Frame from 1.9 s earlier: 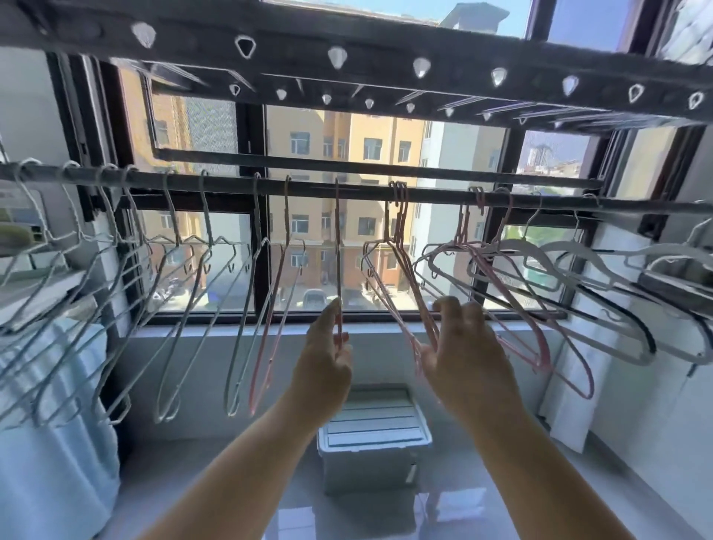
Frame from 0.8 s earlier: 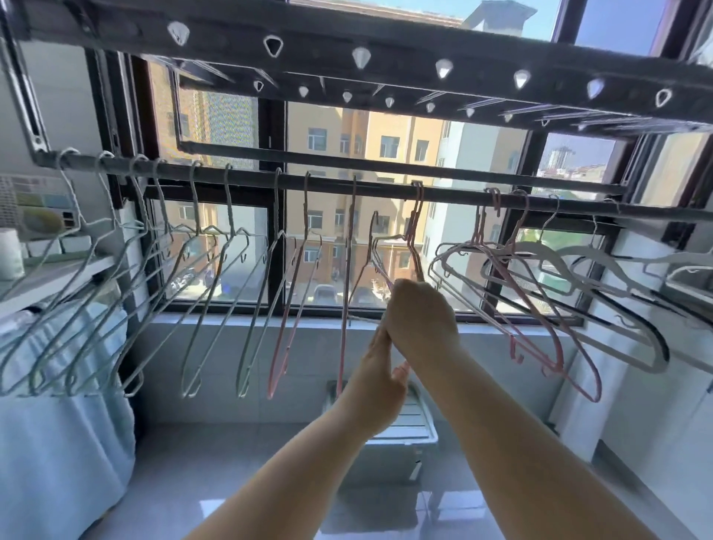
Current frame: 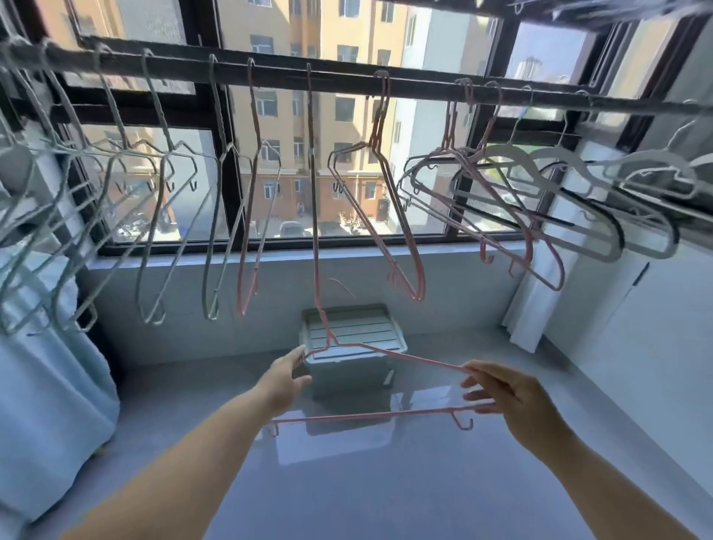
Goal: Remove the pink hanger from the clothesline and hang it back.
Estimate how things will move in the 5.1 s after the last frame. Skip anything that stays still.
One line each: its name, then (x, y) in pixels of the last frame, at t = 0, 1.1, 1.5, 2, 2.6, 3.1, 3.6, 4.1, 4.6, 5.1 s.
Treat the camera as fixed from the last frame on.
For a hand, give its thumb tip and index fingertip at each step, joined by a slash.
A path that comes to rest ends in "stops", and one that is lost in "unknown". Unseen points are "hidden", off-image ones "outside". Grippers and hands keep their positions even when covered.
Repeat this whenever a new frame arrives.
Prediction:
pink wire hanger: (356, 379) (328, 380) (346, 351) (365, 326) (370, 203) (361, 192) (364, 203) (354, 208) stops
pink wire hanger: (381, 206) (381, 206) (381, 206) (381, 206) (381, 206) (381, 206) (381, 206) (395, 200) (366, 198) (368, 199)
pink wire hanger: (389, 206) (389, 206) (389, 206) (389, 206) (389, 206) (389, 206) (389, 206) (405, 198) stops
left hand: (309, 378)/(307, 349) (305, 382)/(321, 384) (340, 372)/(354, 368) (378, 352)/(372, 325) (409, 250)/(400, 212) (381, 219)/(370, 196) (381, 235)/(392, 224) (430, 253)/(413, 236) (407, 287)/(404, 274) (393, 293)/(401, 290)
right hand: (480, 377)/(461, 370) (373, 461)/(363, 424) (310, 478)/(315, 464) (382, 415)/(372, 446) (401, 268)/(386, 282) (381, 231)/(368, 249) (413, 232)/(422, 208) (416, 230)/(414, 216) (378, 226)/(375, 208) (379, 226)/(376, 208)

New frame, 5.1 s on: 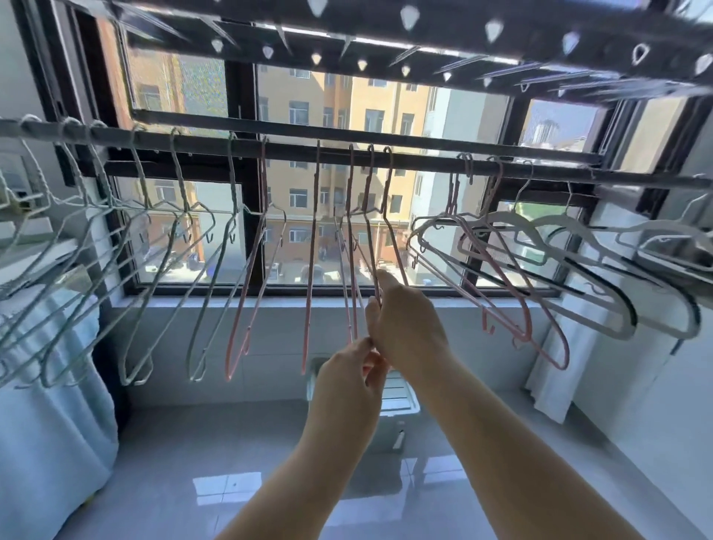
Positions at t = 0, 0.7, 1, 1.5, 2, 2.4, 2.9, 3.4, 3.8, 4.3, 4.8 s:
pink wire hanger: (369, 256) (373, 264) (375, 264) (381, 272) stops
pink wire hanger: (392, 256) (395, 264) (399, 265) (411, 266) (420, 271) stops
pink wire hanger: (462, 265) (462, 265) (462, 265) (462, 265) (467, 268) (479, 264) (452, 245) (428, 353) (430, 423) (434, 432) (422, 415)
left hand: (385, 357)/(393, 353) (395, 359)/(400, 341) (394, 356)/(391, 314) (406, 355)/(393, 315) (516, 358)/(514, 310) (497, 332)/(478, 280) (454, 306)/(446, 265) (403, 353)/(393, 321) (376, 416)/(371, 391) (388, 429)/(400, 444) (406, 435)/(425, 428)
right hand: (374, 286)/(374, 267) (393, 289)/(394, 288) (412, 291)/(395, 284) (417, 286)/(402, 291) (510, 302)/(507, 273) (526, 272)/(519, 273) (484, 250)/(475, 239) (479, 365)/(476, 367) (548, 426)/(533, 419) (539, 429)/(541, 396) outside/(429, 503)

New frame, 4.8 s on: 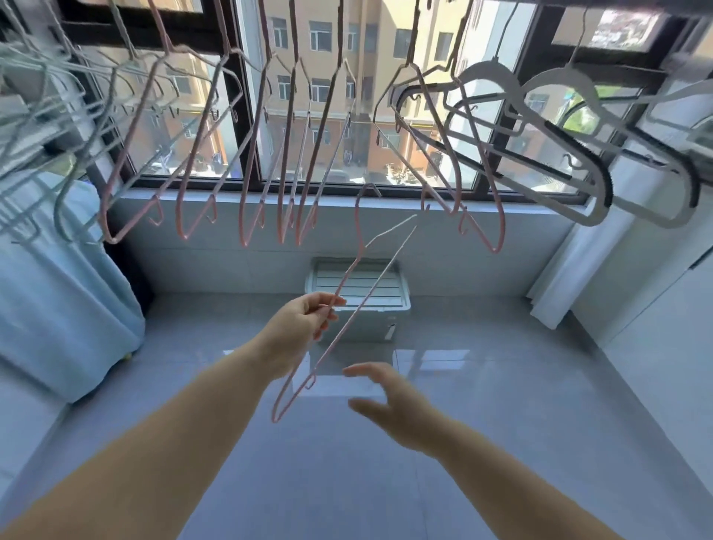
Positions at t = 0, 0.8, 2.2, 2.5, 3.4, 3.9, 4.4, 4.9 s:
pink wire hanger: (260, 139) (260, 139) (260, 139) (260, 139) (260, 139) (266, 128) (242, 116) (251, 126)
pink wire hanger: (290, 139) (290, 139) (290, 139) (290, 139) (290, 139) (286, 129) (263, 121) (282, 128)
pink wire hanger: (323, 145) (323, 145) (323, 145) (323, 145) (323, 145) (315, 130) (281, 120) (305, 126)
pink wire hanger: (348, 295) (381, 199) (381, 124) (361, 129) (361, 129) (340, 117) (304, 119) (333, 118)
pink wire hanger: (421, 134) (421, 134) (421, 134) (417, 125) (408, 77) (430, 129) (400, 208) (373, 270)
left hand: (325, 311)/(345, 306) (380, 231)/(389, 205) (383, 162)/(393, 90) (442, 196)/(445, 121) (416, 154)/(392, 99) (377, 87)/(343, 50) (356, 95)/(322, 26) (353, 223)/(359, 238)
right hand: (349, 399)/(341, 369) (368, 304)/(356, 315) (393, 179)/(395, 162) (436, 154)/(437, 147) (429, 90)/(427, 93) (467, 155)/(458, 145) (462, 226)/(445, 221) (490, 283)/(472, 285)

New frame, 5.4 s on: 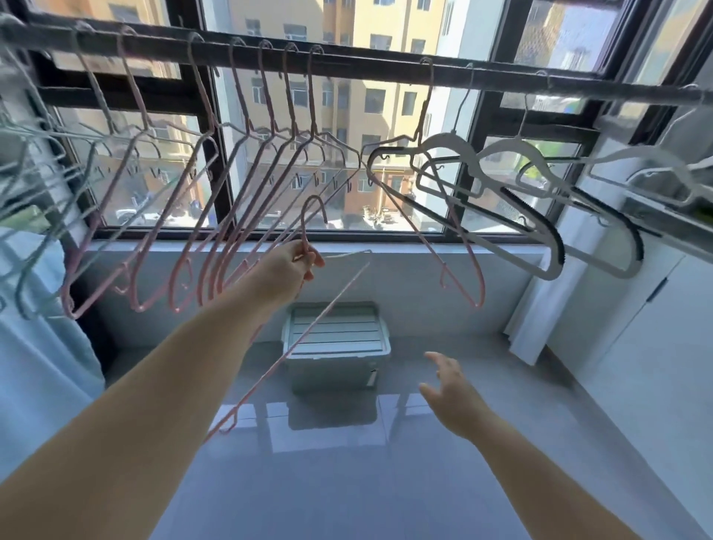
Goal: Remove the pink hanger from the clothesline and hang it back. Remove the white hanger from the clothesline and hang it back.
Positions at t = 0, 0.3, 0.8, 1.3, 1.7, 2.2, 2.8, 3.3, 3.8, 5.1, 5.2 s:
pink wire hanger: (301, 306) (303, 308) (332, 277) (383, 204) (362, 181) (349, 177) (352, 220) stops
pink wire hanger: (435, 220) (435, 220) (435, 220) (435, 220) (435, 220) (429, 214) (373, 195) (381, 218) stops
white hanger with black grips: (474, 203) (474, 203) (474, 203) (474, 203) (474, 203) (474, 203) (474, 203) (454, 198) (441, 199) (435, 201) (435, 201)
white hanger with black grips: (546, 206) (546, 206) (546, 206) (546, 206) (546, 206) (546, 206) (546, 206) (546, 206) (546, 206) (529, 200) (525, 195)
left hand: (312, 254)/(325, 265) (318, 240)/(334, 252) (342, 217)/(346, 214) (409, 165)/(390, 137) (386, 178)/(390, 176) (391, 223)/(354, 148) (414, 294)/(373, 244) (502, 288)/(494, 224) (497, 292)/(481, 244) (552, 311)/(499, 299) (558, 293)/(481, 287)
right hand: (420, 383)/(424, 351) (332, 395)/(325, 365) (336, 372)/(317, 372) (406, 253)/(391, 274) (374, 214)/(358, 228) (444, 238)/(455, 215) (390, 220)/(378, 201) (510, 225)/(518, 204) (490, 230)/(467, 222) (596, 215)/(579, 220) (593, 210)/(572, 213)

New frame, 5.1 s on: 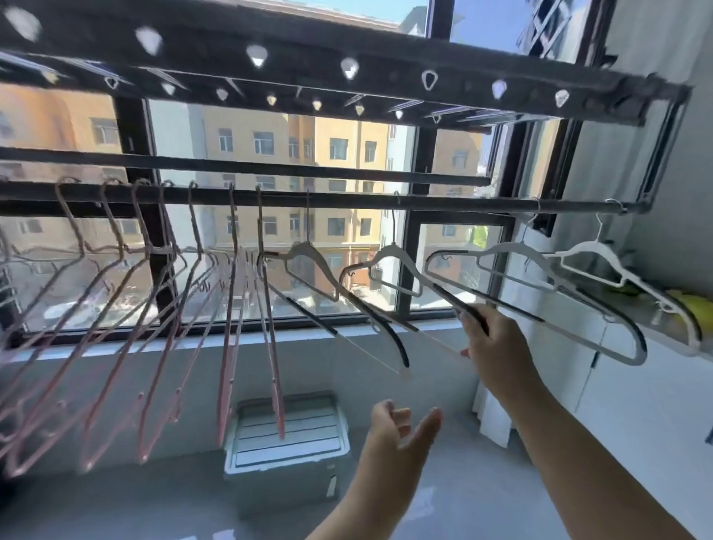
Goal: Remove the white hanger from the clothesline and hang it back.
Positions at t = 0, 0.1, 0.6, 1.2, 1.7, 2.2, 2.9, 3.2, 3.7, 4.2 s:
white hanger with black grips: (412, 295) (409, 290) (400, 286) (389, 272) (408, 342) (447, 376) (423, 367) (451, 376) (436, 287) (403, 280)
left hand: (437, 411)/(398, 397) (438, 393)/(382, 385) (434, 363)/(373, 344) (435, 345)/(396, 356) (415, 341)/(384, 333) (403, 359)/(398, 366) (428, 364)/(433, 356) (445, 352)/(456, 348) (477, 299)/(447, 274) (457, 313)/(430, 284)
right hand: (463, 309)/(452, 313) (460, 304)/(448, 306) (452, 291)/(437, 291) (432, 263)/(419, 264) (474, 326)/(472, 332) (543, 351)/(552, 363) (454, 475)/(440, 431) (484, 446)/(458, 408) (490, 329)/(471, 307) (448, 315)/(430, 307)

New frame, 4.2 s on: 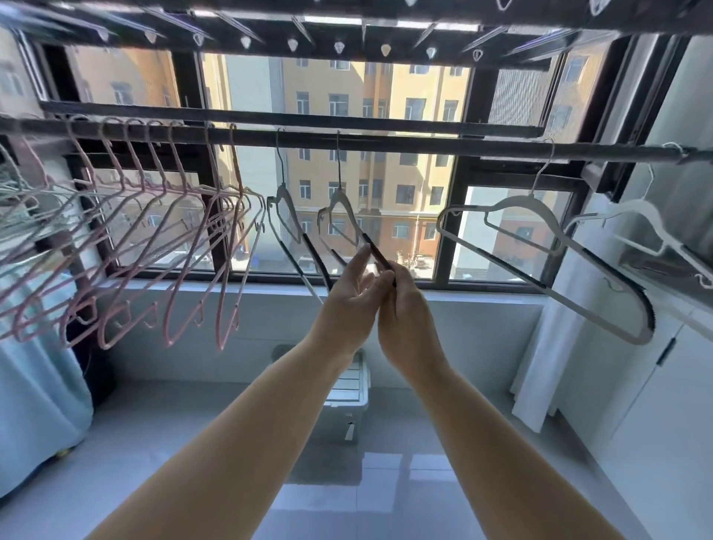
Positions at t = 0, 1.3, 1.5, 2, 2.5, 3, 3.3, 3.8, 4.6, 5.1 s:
white hanger with black grips: (351, 234) (370, 266) stops
white hanger with black grips: (546, 262) (538, 265) (520, 257) (424, 249) (434, 259) stops
white hanger with black grips: (646, 254) (646, 254) (646, 254) (646, 254) (646, 254) (656, 277) (674, 262) (594, 247) (517, 350) (524, 367)
left hand: (392, 271)/(377, 240) (513, 367)/(487, 335) (507, 356)/(475, 313) (480, 349)/(449, 305) (505, 354)/(466, 343) (692, 351)/(663, 323) outside (643, 286)/(646, 259) (421, 349)/(418, 351) (430, 375)/(430, 370)
right hand: (384, 273)/(372, 264) (570, 286)/(560, 296) (534, 269)/(519, 274) (440, 267)/(430, 278) (599, 262)/(592, 250) (710, 305)/(692, 299) outside/(688, 287) (641, 240)/(620, 247) (622, 323)/(622, 337) (645, 335)/(638, 350)

